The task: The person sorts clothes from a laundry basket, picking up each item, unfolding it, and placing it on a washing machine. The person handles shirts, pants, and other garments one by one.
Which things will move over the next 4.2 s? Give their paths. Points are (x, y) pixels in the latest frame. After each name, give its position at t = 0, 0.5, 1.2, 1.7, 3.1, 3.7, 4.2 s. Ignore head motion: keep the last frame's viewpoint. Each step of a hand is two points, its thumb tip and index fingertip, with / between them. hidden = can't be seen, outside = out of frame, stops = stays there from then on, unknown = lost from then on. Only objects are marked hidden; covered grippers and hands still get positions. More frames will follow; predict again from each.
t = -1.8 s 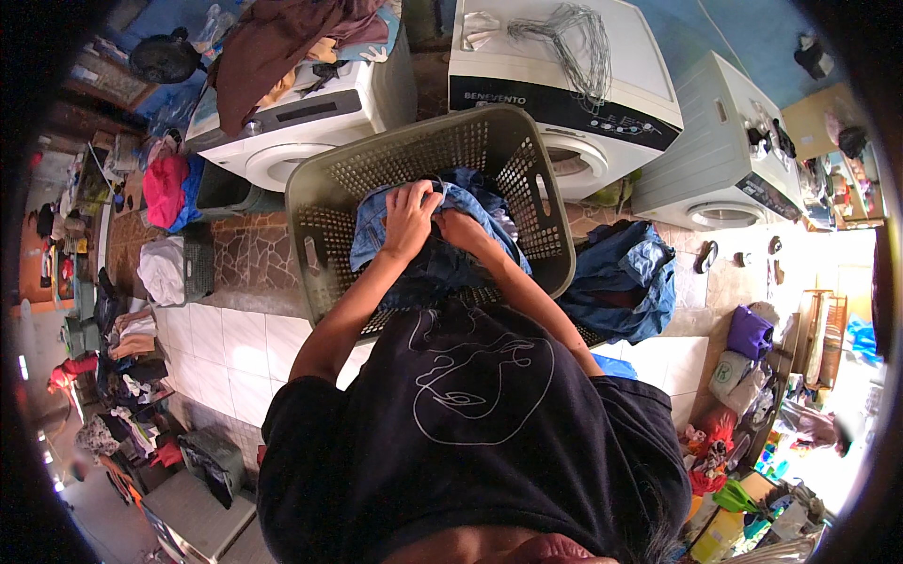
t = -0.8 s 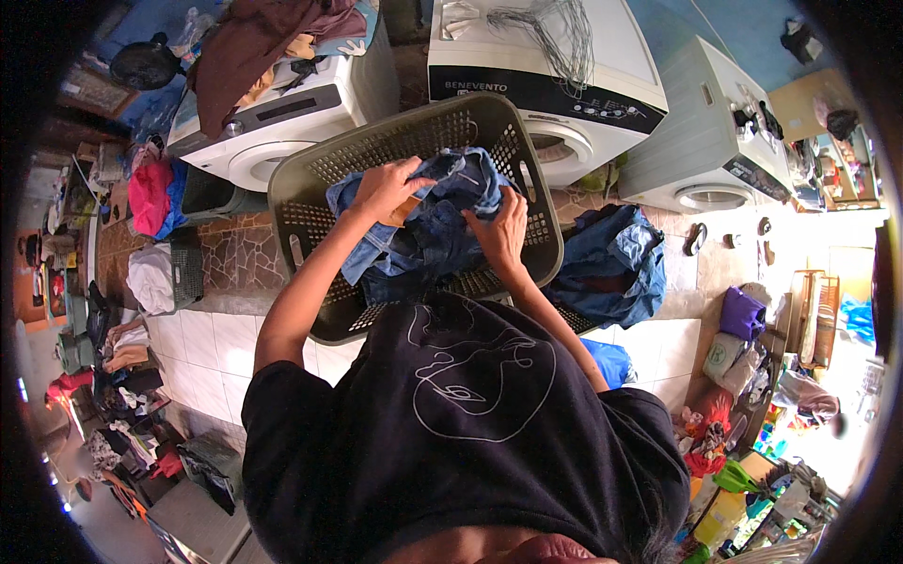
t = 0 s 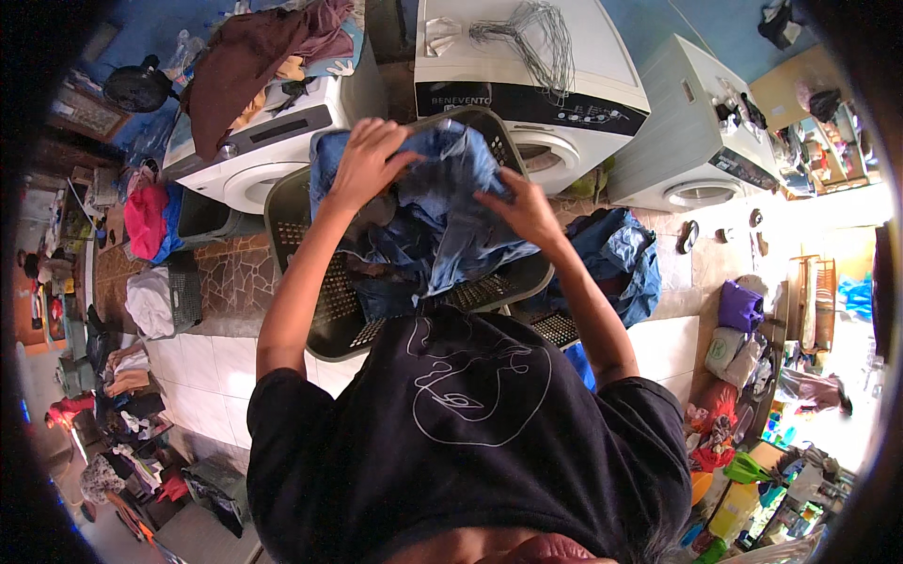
blue denim jeans: (426, 214) (681, 185) (749, 274) (787, 304) (624, 267) (611, 254) (611, 254)
blue crinkled shirt: hidden (457, 205) (457, 205) (457, 205) (457, 205) (457, 205) (485, 240)
left hand: (414, 151)/(407, 128) (492, 190)/(497, 147) (632, 240)/(650, 188) (822, 275)/(818, 216) (493, 234)/(491, 230) (462, 261)/(444, 249) (494, 238)/(501, 235)
right hand: (478, 197)/(491, 165) (807, 209)/(817, 200) (836, 331)/(848, 331) (843, 369)/(849, 378) (674, 289)/(680, 286) (594, 246)/(599, 237) (488, 261)/(488, 229)

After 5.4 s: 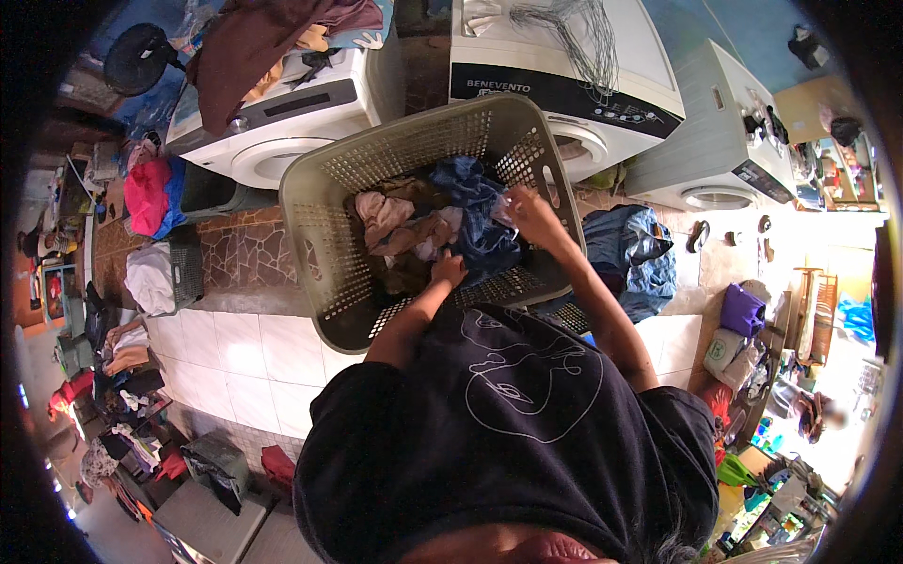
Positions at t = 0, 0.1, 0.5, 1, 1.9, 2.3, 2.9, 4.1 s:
blue crinkled shirt: (477, 223) (478, 217) (476, 221) (527, 171) (514, 156) (447, 180) (492, 174) (466, 206)
pale lavender garment: (501, 209) (502, 208) (502, 208) (414, 142) (470, 166) (483, 172) stops
left hand: (469, 272)/(456, 259) (466, 256)/(452, 240) (481, 226)/(476, 225) (476, 198)/(464, 121) (439, 216)/(405, 140) (421, 149)/(440, 134) (442, 217)/(432, 194) (417, 237)/(412, 233)
right hand: (506, 205)/(507, 197) (499, 233)/(500, 225) (499, 248)/(501, 222) (563, 144)/(550, 111) (617, 72)/(598, 47) (505, 136)/(493, 101) (569, 128)/(585, 108) (560, 27)/(554, 22)

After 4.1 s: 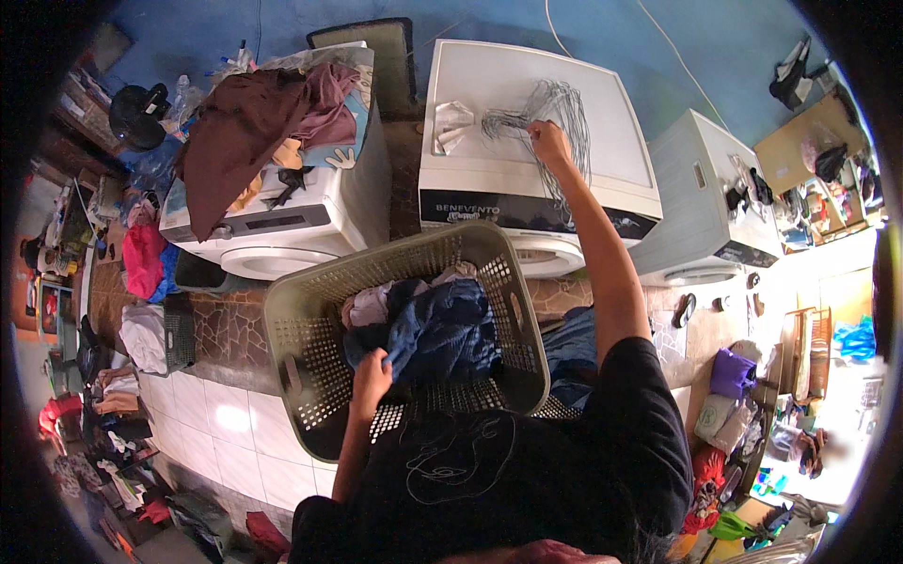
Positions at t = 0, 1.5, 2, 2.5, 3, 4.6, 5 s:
blue crinkled shirt: (437, 327) (419, 333) (412, 341) (399, 351) (412, 370) (393, 343) (491, 327)
wire hanger: (543, 148) (477, 230) (430, 311) (426, 328) (432, 335) (408, 258) (534, 223)
left hand: (389, 361)/(384, 356) (352, 304)/(346, 298) (343, 315)/(342, 300) (341, 308)/(343, 293) (390, 347)/(392, 333) (354, 278)/(364, 251) (372, 211)/(281, 170)
right hand: (532, 134)/(527, 129) (530, 186)/(524, 202) (455, 302)/(453, 299) (467, 324)/(464, 318) (417, 339)/(415, 331) (503, 313)/(506, 280) (683, 203)/(681, 148)

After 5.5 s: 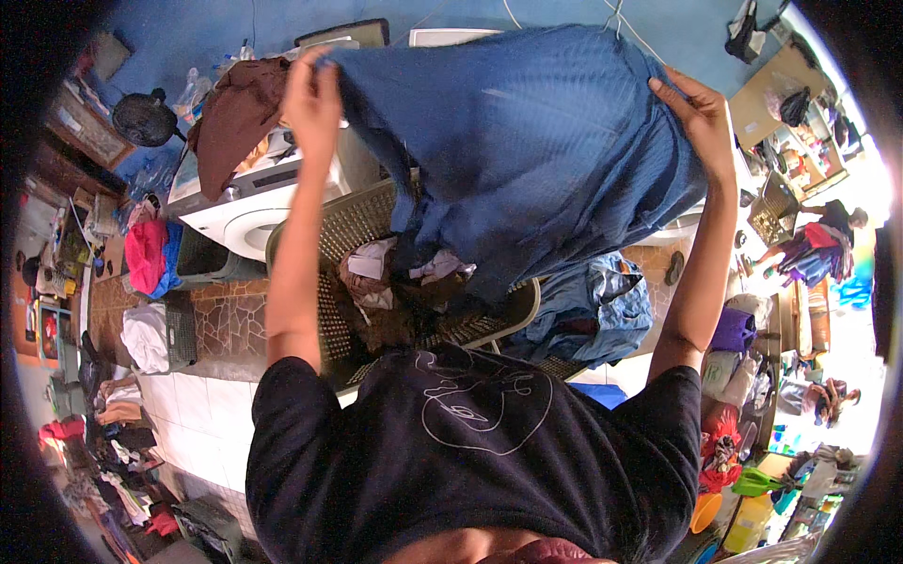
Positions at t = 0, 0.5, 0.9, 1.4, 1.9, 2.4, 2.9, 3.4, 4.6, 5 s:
blue crinkled shirt: (522, 155) (522, 146) (626, 122) (700, 201) (745, 217) (640, 265) (605, 287) (560, 244) stops
pale lavender garment: (437, 265) (437, 265) (437, 265) (437, 265) (437, 265) (437, 265) (437, 265) (410, 262) (473, 188) (417, 233)
left hand: (340, 66)/(335, 50) outside (457, 161)/(455, 137) (676, 310)/(687, 276) (652, 298)/(646, 280) (573, 384)/(575, 361) (511, 266)/(521, 262) (420, 277)/(401, 273) (386, 227)/(377, 210) (335, 240)/(341, 229)
right hand: (657, 81)/(656, 65) (621, 108)/(625, 101) (779, 89)/(776, 77) unknown

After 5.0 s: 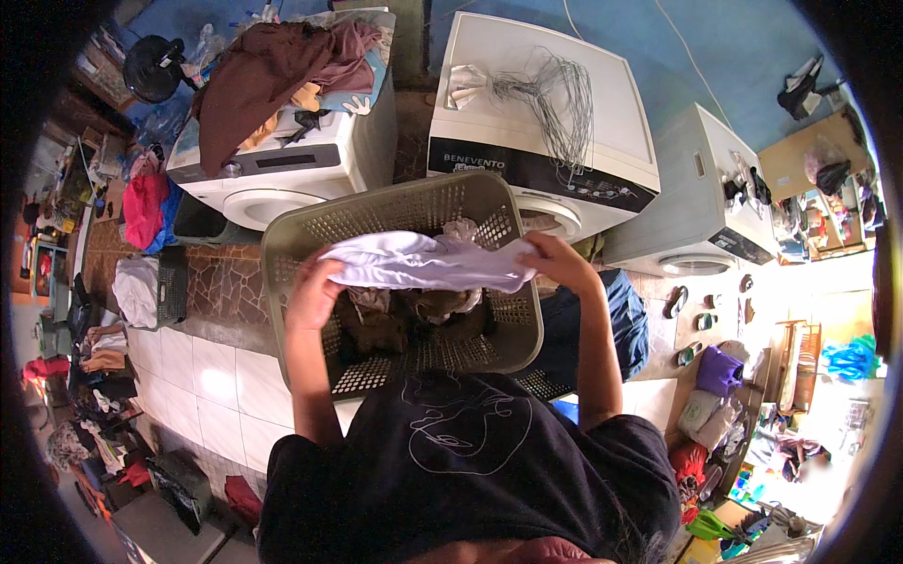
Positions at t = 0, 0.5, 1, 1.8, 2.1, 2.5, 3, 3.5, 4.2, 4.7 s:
pale lavender garment: (427, 262) (416, 274) (404, 279) (408, 274) (420, 268) (424, 266) (423, 267) (427, 266) (401, 236) (392, 227)
wire hanger: hidden hidden hidden hidden (561, 123) (558, 122) (540, 98) (507, 28) (452, 139) (442, 186)
left hand: (336, 261)/(344, 246) (414, 332)/(397, 310) (409, 319)/(392, 310) (420, 321)/(403, 304) (410, 335)/(397, 321) (412, 327)/(401, 313) (412, 318)/(400, 305) (422, 317)/(410, 302) (371, 192)/(373, 189) (289, 187)/(281, 185)
right hand: (522, 257)/(518, 248) (535, 84)/(529, 68) (548, 70)/(547, 62) (579, 78)/(583, 76) (569, 83)/(578, 81) (539, 72)/(550, 71) (525, 56)/(525, 54) (553, 10)/(546, 10) (511, 138)/(500, 141) (475, 195)/(470, 188)

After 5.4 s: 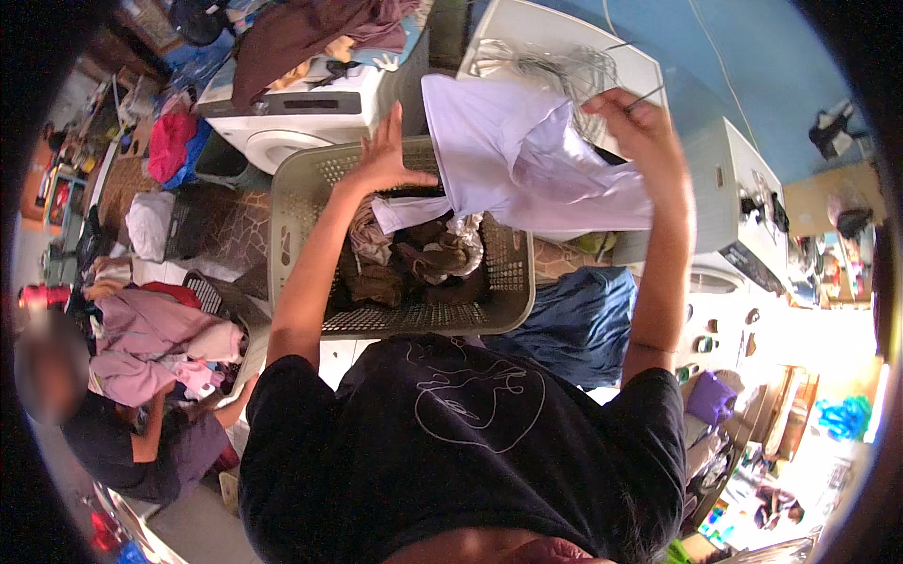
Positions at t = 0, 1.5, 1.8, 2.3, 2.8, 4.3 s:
pale lavender garment: (529, 162) (595, 336) (564, 335) (586, 322) stops
wire hanger: (578, 120) (647, 359) hidden hidden hidden hidden
off-white garment: (451, 251) (451, 251) (451, 251) (451, 251) (478, 216) (537, 120)
left hand: (438, 183)/(398, 103) (539, 386)/(545, 352) (543, 369)/(543, 362) (458, 256)/(447, 244) (465, 201)/(469, 193) (394, 187)/(395, 202)
right hand: (603, 110)/(591, 113) (662, 349)/(658, 344) (620, 352)/(617, 349) (670, 306)/(673, 309) (500, 256)/(519, 231) (667, 34)/(662, 25)

